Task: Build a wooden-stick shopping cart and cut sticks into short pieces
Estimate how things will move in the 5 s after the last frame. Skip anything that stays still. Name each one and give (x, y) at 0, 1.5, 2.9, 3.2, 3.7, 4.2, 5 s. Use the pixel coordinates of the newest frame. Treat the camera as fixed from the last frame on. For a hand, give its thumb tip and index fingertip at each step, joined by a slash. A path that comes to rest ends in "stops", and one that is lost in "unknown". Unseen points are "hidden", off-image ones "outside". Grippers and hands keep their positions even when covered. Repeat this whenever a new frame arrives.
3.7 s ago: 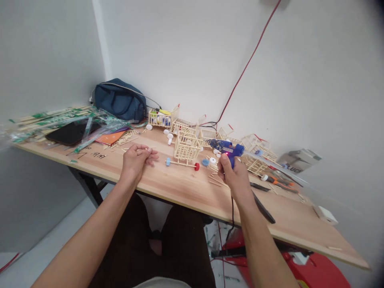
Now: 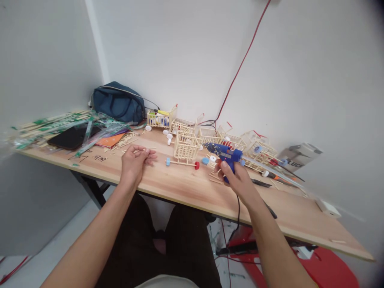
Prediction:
blue hot glue gun: (229, 156) (294, 198) stops
short wooden stick: (141, 151) (174, 159) (196, 149) (200, 142) (199, 140) stops
left hand: (152, 150)/(144, 149) (180, 161)/(179, 160) (195, 152)/(200, 148) (197, 151)/(202, 145) (195, 149)/(199, 142) stops
right hand: (223, 162)/(218, 169) (300, 186)/(304, 194) (215, 135)/(212, 136) (213, 138)/(210, 138) (210, 139)/(207, 138) stops

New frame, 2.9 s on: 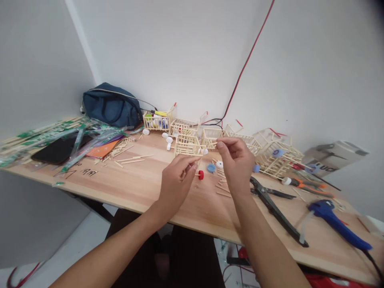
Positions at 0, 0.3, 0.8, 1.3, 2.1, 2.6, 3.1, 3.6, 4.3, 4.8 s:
short wooden stick: (197, 161) (202, 151) (200, 148) (201, 147) stops
left hand: (196, 165)/(203, 159) (198, 164)/(205, 155) (195, 161)/(201, 151) (194, 160)/(199, 150) (193, 160)/(199, 150) (194, 160)/(199, 150) (197, 157)/(201, 144) stops
right hand: (221, 143)/(218, 142) (218, 146)/(214, 145) (214, 147)/(211, 146) stops

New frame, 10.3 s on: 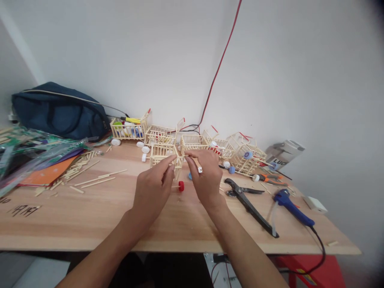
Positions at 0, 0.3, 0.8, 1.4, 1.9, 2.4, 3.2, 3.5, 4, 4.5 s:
left hand: (171, 167)/(175, 156) (171, 167)/(175, 156) (172, 167)/(176, 157) (172, 168)/(176, 157) (171, 168)/(176, 157) (171, 168)/(176, 158) (171, 168)/(176, 157) (167, 181)/(171, 172) (128, 185)/(131, 178) (125, 179)/(124, 175)
right hand: (188, 157)/(184, 155) (190, 158)/(185, 156) (190, 159)/(188, 159) (189, 161)/(187, 161) (188, 161)/(186, 161) (187, 161)/(186, 161) (186, 162)/(187, 156) (190, 164)/(193, 153) (203, 160)/(194, 163) (203, 162)/(195, 160)

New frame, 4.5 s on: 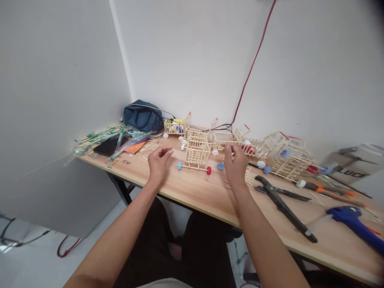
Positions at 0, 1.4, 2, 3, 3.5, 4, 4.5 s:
left hand: (173, 151)/(172, 150) (186, 147)/(187, 143) (187, 146)/(188, 145) (188, 146)/(188, 143) (183, 149)/(182, 143) (181, 169)/(179, 168) (188, 192)/(189, 191)
right hand: (228, 146)/(222, 146) (213, 145)/(213, 144) (213, 144)/(213, 145) (213, 144)/(212, 143) (219, 145)/(217, 141) (238, 146)/(232, 139) (193, 194)/(186, 188)

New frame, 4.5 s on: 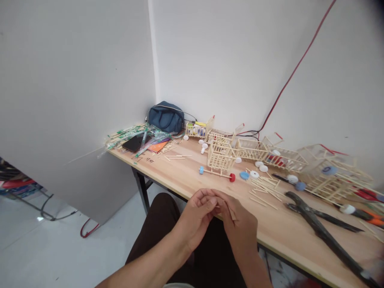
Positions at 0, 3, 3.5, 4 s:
right hand: (221, 201)/(212, 193) outside outside outside

